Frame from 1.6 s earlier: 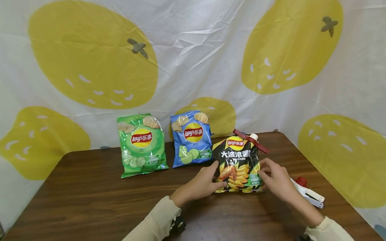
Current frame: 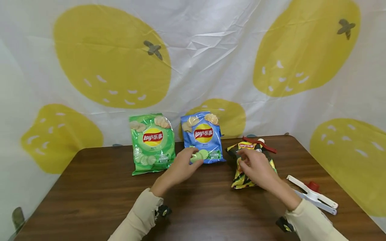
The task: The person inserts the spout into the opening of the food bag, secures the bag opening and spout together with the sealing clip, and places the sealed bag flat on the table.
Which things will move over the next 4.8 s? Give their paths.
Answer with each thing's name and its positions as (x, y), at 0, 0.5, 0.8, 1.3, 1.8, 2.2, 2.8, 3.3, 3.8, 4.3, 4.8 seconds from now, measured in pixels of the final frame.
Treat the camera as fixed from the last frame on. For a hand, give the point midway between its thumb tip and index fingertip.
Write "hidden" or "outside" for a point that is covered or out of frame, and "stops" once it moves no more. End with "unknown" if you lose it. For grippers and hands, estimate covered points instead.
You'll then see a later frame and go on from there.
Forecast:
blue Lay's chip bag: (203, 138) (202, 138) (202, 138) (202, 139) (199, 141) (201, 153) (205, 175) (205, 177) (204, 178) (201, 176) (203, 172)
gray sealing clip: (317, 203) (317, 203) (317, 203) (317, 203) (317, 203) (317, 203) (317, 203) (317, 203) (317, 203) (311, 200) (308, 198)
left hand: (203, 153) (188, 145) (190, 147) (194, 150) (190, 152) (188, 162) (193, 185) (192, 186) (191, 181) (187, 179) (214, 187)
right hand: (238, 155) (220, 149) (219, 147) (219, 147) (216, 151) (217, 165) (223, 185) (225, 190) (241, 186) (280, 185) (306, 191)

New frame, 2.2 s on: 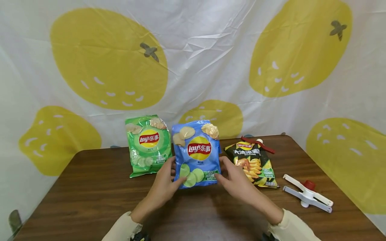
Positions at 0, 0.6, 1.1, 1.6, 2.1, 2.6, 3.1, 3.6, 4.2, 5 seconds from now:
blue Lay's chip bag: (198, 154) (203, 176) (203, 178) (202, 178) (199, 177) (201, 173) stops
gray sealing clip: (307, 199) (307, 199) (307, 199) (307, 199) (304, 197) (303, 196) (304, 196) (305, 197) (280, 201) (217, 210)
white spout with cap: (307, 196) (307, 196) (307, 196) (307, 196) (307, 196) (307, 197) (306, 195) (307, 195) (283, 200) (220, 204)
left hand: (185, 163) (191, 186) (190, 187) (188, 181) (185, 180) (211, 188) (239, 198) (249, 202) (256, 196) (213, 202)
right hand: (215, 166) (221, 185) (223, 190) (238, 186) (276, 184) (301, 189) (301, 188) (302, 190) (279, 195) (217, 201)

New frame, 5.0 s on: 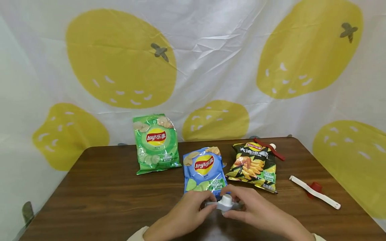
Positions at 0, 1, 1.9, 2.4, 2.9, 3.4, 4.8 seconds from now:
blue Lay's chip bag: (204, 173) (204, 173) (204, 173) (204, 173) (204, 173) (203, 168) (203, 161)
gray sealing clip: (224, 206) (217, 210) (217, 203) (217, 203) (215, 213) (212, 211) (212, 211)
white spout with cap: (226, 202) (223, 207) (222, 202) (221, 199) (222, 194) (227, 186) (222, 177)
left hand: (219, 201) (214, 206) (211, 195) (207, 193) (207, 198) (198, 183) (190, 162)
right hand: (223, 200) (218, 206) (221, 198) (218, 193) (221, 188) (226, 179) (222, 171)

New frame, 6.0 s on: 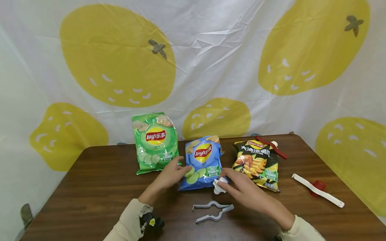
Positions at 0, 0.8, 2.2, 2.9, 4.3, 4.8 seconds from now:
blue Lay's chip bag: (202, 163) (206, 164) (202, 175) (196, 173) (204, 184) (206, 183)
white spout with cap: (220, 185) (225, 189) (228, 166) (222, 169) (224, 174) (223, 173)
left hand: (191, 160) (196, 159) (201, 153) (217, 169) (214, 166) (214, 160)
right hand: (219, 179) (223, 184) (226, 161) (223, 165) (218, 171) (218, 171)

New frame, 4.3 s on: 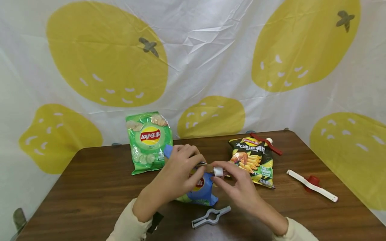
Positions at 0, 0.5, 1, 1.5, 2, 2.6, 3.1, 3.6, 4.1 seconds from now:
blue Lay's chip bag: (198, 183) (201, 182) (205, 184) (204, 183) (203, 186) (201, 185) (194, 178) stops
gray sealing clip: (212, 216) (212, 216) (212, 216) (212, 216) (212, 216) (212, 216) (210, 216) (208, 211) (217, 205)
white spout with cap: (218, 172) (218, 172) (222, 166) (220, 165) (220, 165) (217, 163) (208, 156) (208, 157) (205, 154)
left hand: (208, 165) (208, 158) (215, 167) (214, 162) (214, 163) (211, 161) (204, 155) (204, 155) (201, 154)
right hand: (212, 170) (212, 170) (217, 165) (219, 161) (220, 161) (221, 161) (221, 203) (218, 211) (223, 203)

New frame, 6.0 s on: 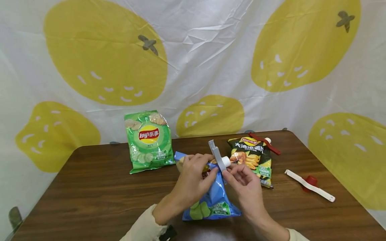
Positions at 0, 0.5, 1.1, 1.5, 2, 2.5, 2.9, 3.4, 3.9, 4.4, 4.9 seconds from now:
blue Lay's chip bag: (209, 191) (211, 193) (210, 194) (207, 193) (205, 191) (204, 193) (204, 193) (204, 181) (203, 177) (198, 173) (196, 166)
gray sealing clip: (218, 157) (219, 159) (220, 162) (219, 164) (219, 160) (217, 161) (218, 161) (226, 156) (227, 151) (225, 154) (219, 142)
white spout with cap: (226, 161) (228, 164) (227, 167) (226, 168) (226, 167) (225, 170) (225, 170) (232, 162) (232, 159) (228, 159) (222, 149)
left hand: (219, 162) (220, 164) (218, 155) (217, 153) (220, 155) (220, 157) (220, 157) (197, 147) (196, 171) (189, 169) (187, 161)
right hand: (227, 169) (224, 160) (222, 164) (219, 165) (218, 162) (217, 164) (217, 164) (224, 156) (226, 152) (225, 169) (216, 167)

